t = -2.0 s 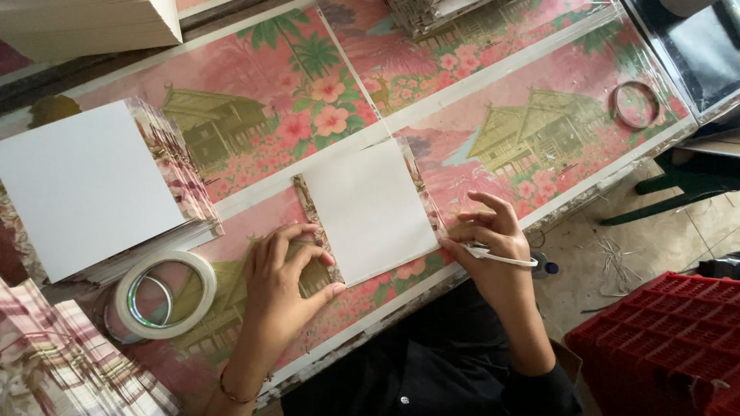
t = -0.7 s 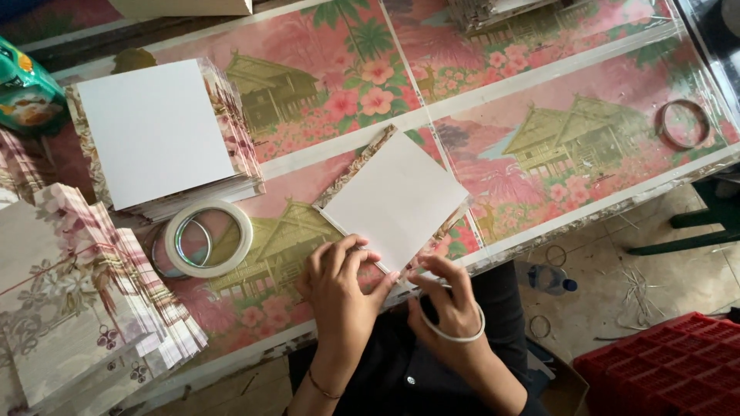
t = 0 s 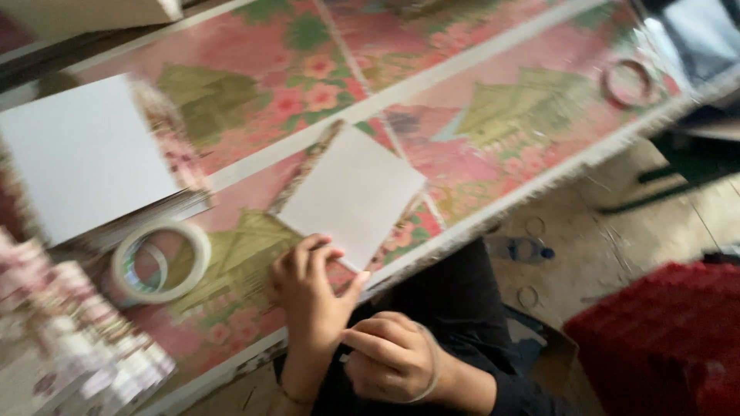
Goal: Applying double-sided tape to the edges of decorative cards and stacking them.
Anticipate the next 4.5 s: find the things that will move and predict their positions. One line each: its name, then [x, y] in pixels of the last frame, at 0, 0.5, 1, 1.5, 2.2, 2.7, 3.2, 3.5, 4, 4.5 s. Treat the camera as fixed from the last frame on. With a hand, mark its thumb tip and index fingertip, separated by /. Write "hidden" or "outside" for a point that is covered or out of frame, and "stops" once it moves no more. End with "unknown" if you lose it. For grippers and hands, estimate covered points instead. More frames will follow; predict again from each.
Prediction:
thin, nearly empty tape roll: [425, 364] [469, 366] hidden hidden hidden hidden hidden hidden hidden hidden
white double-sided tape roll: [161, 262] [161, 262] [161, 262] [194, 275] [312, 318] [90, 327] [87, 350] stops
white double-sided tape roll: hidden hidden hidden [175, 287] [296, 339] [349, 307] [335, 315] [125, 334] [92, 315] [92, 315]
white double-sided tape roll: hidden hidden hidden [208, 271] [342, 301] [387, 276] [379, 277] [387, 284] [376, 352] [371, 375]
left hand: [363, 275]/[339, 257] [457, 355]/[470, 344] [206, 285]/[178, 267] [233, 291]/[219, 279] [343, 348]/[341, 331] [181, 319]/[167, 311] [332, 325]/[324, 318] [224, 304]/[194, 306] [348, 357]/[345, 349] [371, 379]/[368, 371]
right hand: [350, 376]/[350, 360] [464, 415]/outside [514, 289]/[517, 285] [455, 306]/[450, 278] [344, 336]/[348, 325] [407, 288]/[385, 286] [400, 298]/[383, 298] [426, 291]/[399, 291] [406, 342]/[404, 370] [387, 382]/[390, 389]

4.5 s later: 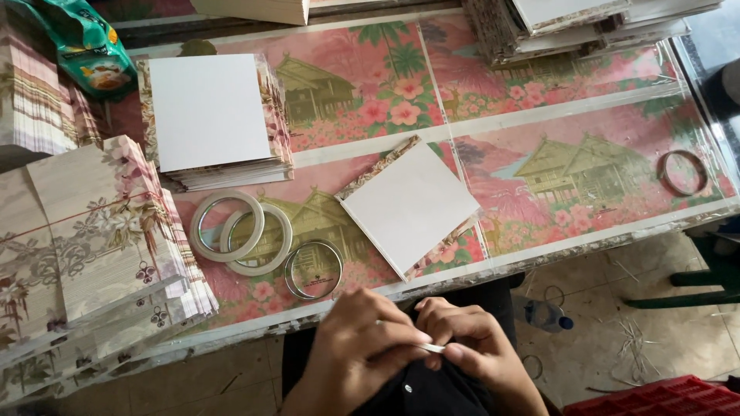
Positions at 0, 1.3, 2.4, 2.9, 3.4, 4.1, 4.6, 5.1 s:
white double-sided tape roll: [425, 346] [428, 312] [512, 349] [498, 319] [485, 319] [466, 309] [525, 284] [532, 275]
left hand: [426, 349]/[423, 341] [418, 341]/[420, 320] [419, 316]/[423, 294] [355, 268]/[351, 248] [389, 279]/[376, 271] [387, 289]/[379, 278] [385, 295]/[376, 281] [387, 294]/[375, 285]
right hand: [446, 350]/[434, 367] [425, 355]/[432, 351] [444, 318]/[442, 318] [439, 288]/[441, 286] [424, 291]/[428, 290] [407, 290]/[408, 291] [468, 257]/[473, 252] [475, 246]/[483, 244]

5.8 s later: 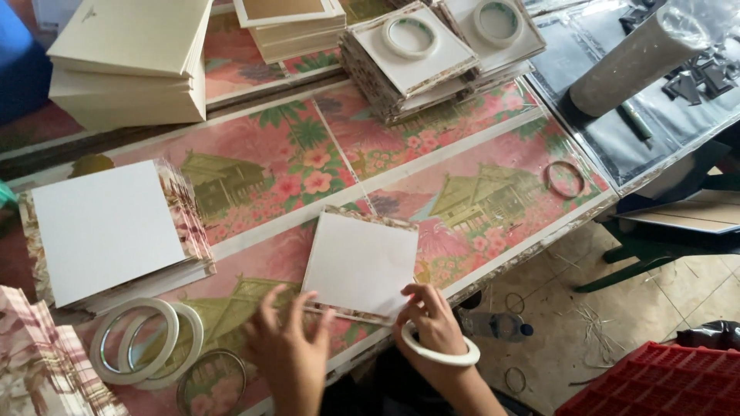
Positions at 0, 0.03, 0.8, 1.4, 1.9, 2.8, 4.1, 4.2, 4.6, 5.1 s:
white double-sided tape roll: [441, 346] [440, 347] [433, 376] [431, 370] [427, 346] [486, 276] [463, 319] [462, 321] [454, 329] [454, 328]
left hand: [333, 312]/[314, 298] [341, 314]/[324, 301] [354, 334]/[340, 315] [361, 346]/[339, 317] [360, 344]/[342, 318] [362, 344]/[342, 320] [318, 322]/[300, 303] [316, 322]/[300, 303] [307, 316]/[295, 298] [307, 317]/[296, 298]
right hand: [399, 322]/[402, 322] [398, 323]/[401, 323] [378, 345]/[377, 336] [380, 342]/[381, 341] [375, 330]/[379, 329] [433, 265]/[436, 265] [422, 298]/[424, 301] [421, 300]/[424, 305] [415, 307]/[418, 309] [416, 306]/[419, 308]

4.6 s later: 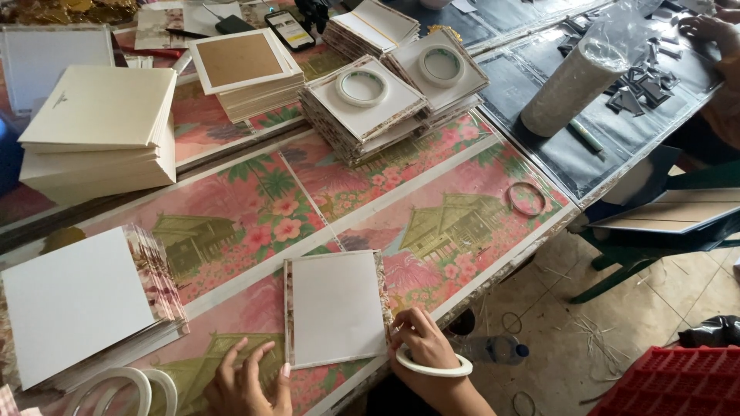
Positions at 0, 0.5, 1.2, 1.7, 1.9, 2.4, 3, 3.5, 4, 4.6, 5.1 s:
white card with floral borders: [335, 309] [335, 309] [335, 309] [335, 309] [335, 309] [335, 309] [335, 309] [336, 306] [336, 305] [333, 309] [320, 316]
white double-sided tape roll: [434, 363] [434, 361] [433, 361] [431, 360] [432, 359] [431, 360] [432, 362] [430, 361] [429, 363] [428, 381] [383, 393]
left hand: [287, 366]/[273, 349] [287, 367]/[274, 349] [283, 366]/[281, 349] [353, 358]/[279, 348] [339, 349]/[279, 347] [292, 357]/[282, 346] [282, 354]/[283, 345] [305, 353]/[282, 342] [304, 353]/[282, 342] [292, 354]/[269, 346] [302, 385]/[297, 361]
right hand: [394, 345]/[397, 346] [394, 343]/[397, 345] [392, 343]/[397, 345] [393, 344]/[398, 344] [393, 337]/[398, 340] [391, 343]/[396, 344] [389, 336]/[397, 344] [389, 340]/[396, 345] [390, 335]/[397, 341] [388, 351]/[387, 358] [329, 379]/[318, 375]

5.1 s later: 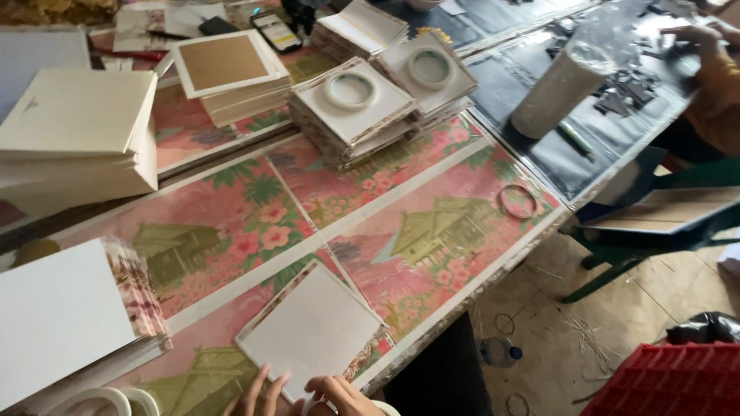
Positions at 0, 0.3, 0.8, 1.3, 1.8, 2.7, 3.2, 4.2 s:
white double-sided tape roll: [376, 409] [374, 399] outside outside [377, 403] [378, 403] [437, 330] [422, 363]
left hand: [293, 401]/[287, 377] [295, 400]/[288, 370] [294, 381]/[286, 375] [302, 406]/[286, 380] [302, 407]/[292, 395] [314, 407]/[295, 400] [314, 413]/[292, 399] [260, 403]/[249, 392]
right hand: [320, 396]/[308, 392] outside/[312, 381] outside/[324, 407] [326, 415]/[319, 408] [315, 395]/[323, 393] [314, 395]/[322, 393] [386, 321]/[391, 316] [370, 344]/[375, 343]

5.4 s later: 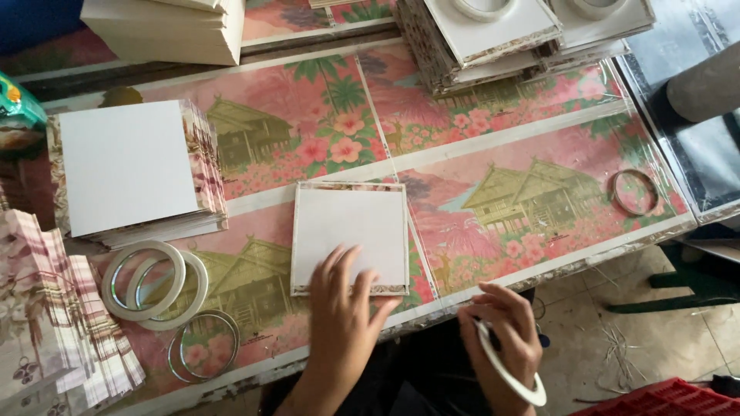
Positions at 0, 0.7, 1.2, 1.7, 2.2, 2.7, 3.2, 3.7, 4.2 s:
white card with floral borders: [349, 238] [358, 102] stops
white card with floral borders: [127, 168] [127, 168] [307, 236] [363, 272] [372, 278] [372, 265] stops
white double-sided tape roll: [510, 365] [491, 379] [492, 377] [474, 372] [450, 353] [415, 363] [411, 362] [481, 338] [500, 329]
left hand: [400, 299]/[373, 283] [327, 193]/[302, 147] [353, 311]/[336, 278] [349, 313]/[343, 281] [337, 322]/[337, 293] [339, 328]/[337, 315] [335, 329]/[339, 316] [343, 334]/[338, 321] [341, 335]/[338, 321]
right hand: [462, 311]/[468, 311] [438, 334]/[441, 330] [444, 327]/[443, 322] [427, 324]/[425, 315] [399, 305]/[396, 306] [357, 338]/[360, 338] [353, 335]/[357, 334] [428, 308]/[432, 303] [446, 294]/[453, 294]

